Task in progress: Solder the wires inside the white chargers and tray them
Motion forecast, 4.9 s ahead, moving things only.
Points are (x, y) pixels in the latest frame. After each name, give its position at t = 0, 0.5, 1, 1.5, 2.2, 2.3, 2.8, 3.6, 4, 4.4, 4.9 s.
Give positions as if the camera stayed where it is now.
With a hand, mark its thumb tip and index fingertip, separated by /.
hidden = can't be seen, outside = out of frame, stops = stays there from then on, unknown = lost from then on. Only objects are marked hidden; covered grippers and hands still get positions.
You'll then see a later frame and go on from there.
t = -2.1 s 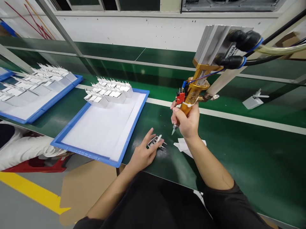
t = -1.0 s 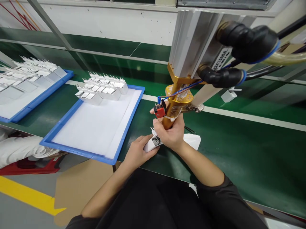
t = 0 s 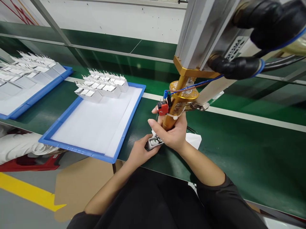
gold pneumatic dispenser gun: (183, 94) (181, 99) (184, 101) (184, 101) (193, 84) (193, 84) (193, 82) (192, 82) (192, 80) (206, 70) (193, 76)
white plug charger: (154, 142) (160, 148) (158, 146) (159, 146) (146, 143) (146, 140) (147, 139) (148, 142) (151, 138) (141, 111) (140, 112)
white plug charger: (218, 96) (218, 96) (218, 96) (218, 96) (218, 96) (218, 96) (218, 96) (218, 96) (218, 96) (218, 96) (161, 72)
left hand: (158, 147)/(156, 141) (169, 149)/(162, 136) (169, 149)/(161, 141) (169, 149)/(162, 141) (150, 145)/(148, 138) (150, 145)/(148, 138) (152, 138)/(151, 129) (153, 144)/(152, 137) (153, 142)/(151, 131) (144, 115)/(138, 104) (158, 81)/(148, 66)
right hand: (149, 123)/(160, 115) (149, 127)/(157, 127) (152, 127)/(159, 118) (149, 130)/(161, 119) (167, 103)/(177, 100) (168, 102)/(177, 101) (168, 102)/(177, 102) (167, 103)/(175, 101) (168, 101)/(176, 99) (184, 91)/(189, 91) (179, 90)/(181, 92)

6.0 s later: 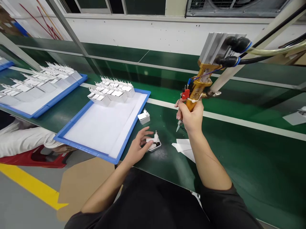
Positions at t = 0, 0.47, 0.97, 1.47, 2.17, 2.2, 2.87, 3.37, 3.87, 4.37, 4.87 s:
gold pneumatic dispenser gun: (200, 84) (185, 96) (182, 102) (182, 102) (182, 101) (183, 101) (184, 104) (186, 104) (188, 100) (191, 95) (192, 93)
white plug charger: (154, 144) (158, 146) (154, 147) (155, 145) (155, 146) (155, 146) (161, 150) (160, 149) (160, 149) (145, 145) (146, 142)
left hand: (153, 141)/(151, 129) (162, 153)/(159, 144) (160, 151)/(159, 140) (160, 151)/(159, 140) (160, 151)/(160, 141) (160, 151)/(159, 141) (171, 153)/(165, 144) (170, 153)/(164, 147) (170, 153)/(164, 146) (152, 146)/(150, 140) (154, 145)/(152, 136)
right hand: (179, 103)/(183, 102) (161, 120)/(164, 118) (154, 125)/(161, 125) unknown

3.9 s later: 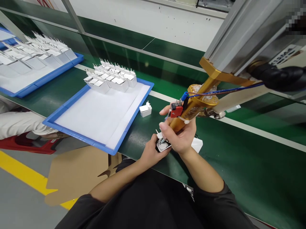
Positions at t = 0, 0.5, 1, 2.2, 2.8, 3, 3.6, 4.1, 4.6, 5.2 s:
gold pneumatic dispenser gun: (204, 94) (207, 89) (208, 87) (207, 85) (205, 88) (204, 86) (198, 86) (192, 85) (195, 79) (204, 82)
white plug charger: (146, 110) (146, 110) (146, 110) (146, 110) (144, 106) (125, 97) (115, 92) (107, 87) stops
white plug charger: (163, 143) (149, 139) (148, 135) (150, 135) (149, 113) (134, 102) (124, 96) (115, 90) stops
white plug charger: (233, 109) hidden hidden hidden hidden hidden hidden hidden (193, 89) (159, 136)
left hand: (169, 148)/(163, 140) (152, 139)/(149, 133) (153, 139)/(151, 130) (153, 140)/(152, 128) (152, 117)/(151, 100) (130, 95)/(130, 88) (118, 91)/(109, 74) unknown

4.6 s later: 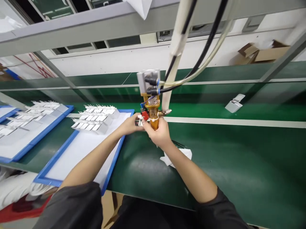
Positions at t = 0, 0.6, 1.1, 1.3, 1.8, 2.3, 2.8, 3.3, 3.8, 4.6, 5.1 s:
gold pneumatic dispenser gun: (153, 105) (156, 107) (147, 119) (149, 120) (149, 123) (149, 122) (147, 123) (148, 125) (147, 126) (149, 120) (150, 117)
white plug charger: (139, 121) (136, 165) (144, 166) (142, 169) (140, 169) (141, 168) (143, 168) (148, 170) (148, 170) (136, 168) (134, 162)
left hand: (147, 128)/(146, 118) (138, 162)/(137, 151) (151, 168)/(149, 161) (151, 172)/(148, 162) (149, 172)/(147, 162) (149, 171)/(148, 161) (150, 171)/(149, 162) (159, 171)/(154, 163) (160, 171)/(154, 162) (143, 168)/(141, 161) (143, 163)/(142, 154)
right hand: (143, 123)/(147, 122) (142, 128)/(148, 124) (126, 149)/(133, 144) (126, 150)/(133, 145) (131, 149)/(136, 139) (129, 150)/(136, 145) (124, 154)/(133, 142) (128, 153)/(133, 144) (128, 154)/(131, 145) (134, 142)/(138, 136) (134, 138)/(141, 130)

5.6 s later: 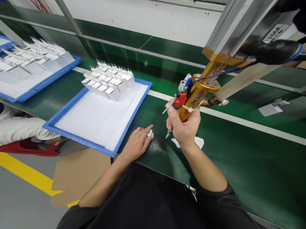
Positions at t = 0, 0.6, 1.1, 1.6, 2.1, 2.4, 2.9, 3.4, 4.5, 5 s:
gold pneumatic dispenser gun: (203, 87) (204, 82) (204, 79) (216, 73) (209, 74) (213, 73) (211, 79) (199, 92) (194, 93) (196, 92)
white plug charger: (150, 134) (144, 139) (145, 137) (142, 112) stops
white plug charger: (184, 85) (184, 85) (184, 85) (184, 85) (169, 68) (181, 105) (155, 135) (156, 139) stops
left hand: (150, 138)/(153, 127) (148, 141)/(152, 137) (146, 139)/(144, 133) (151, 103)/(144, 87) (162, 82)/(160, 62) (159, 122)/(164, 99) (151, 142)/(157, 129) (159, 145)/(158, 135) (158, 145)/(158, 135) (157, 146)/(157, 137)
right hand: (169, 108)/(178, 107) (172, 104)/(179, 102) (175, 100)/(181, 100) (191, 90)/(194, 91) (187, 90)/(188, 93) (189, 90)/(192, 91) (180, 101)/(181, 101) (158, 119)/(166, 117) (159, 118)/(167, 113) (156, 120)/(167, 112)

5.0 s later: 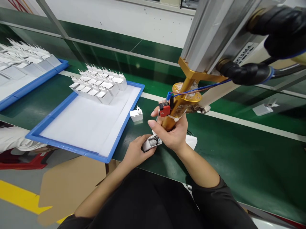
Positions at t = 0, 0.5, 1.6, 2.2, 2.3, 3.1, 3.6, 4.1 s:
gold pneumatic dispenser gun: (185, 95) (187, 98) (191, 98) (192, 89) (193, 88) (190, 87) (189, 90) (186, 88)
white plug charger: (152, 142) (158, 146) (155, 142) (147, 135) (148, 137) (151, 135) (139, 125) hidden
left hand: (153, 148)/(153, 139) (164, 150)/(160, 143) (160, 147)/(156, 142) (151, 137)/(153, 128) (151, 140)/(154, 127) (152, 137)/(149, 127) (147, 125)/(141, 108) (122, 99)/(105, 85)
right hand: (149, 123)/(160, 114) (151, 125)/(161, 112) (160, 125)/(165, 114) (163, 112)/(168, 107) (163, 111)/(169, 106) (163, 110)/(168, 108) (163, 109)/(169, 107) (162, 108)/(166, 107)

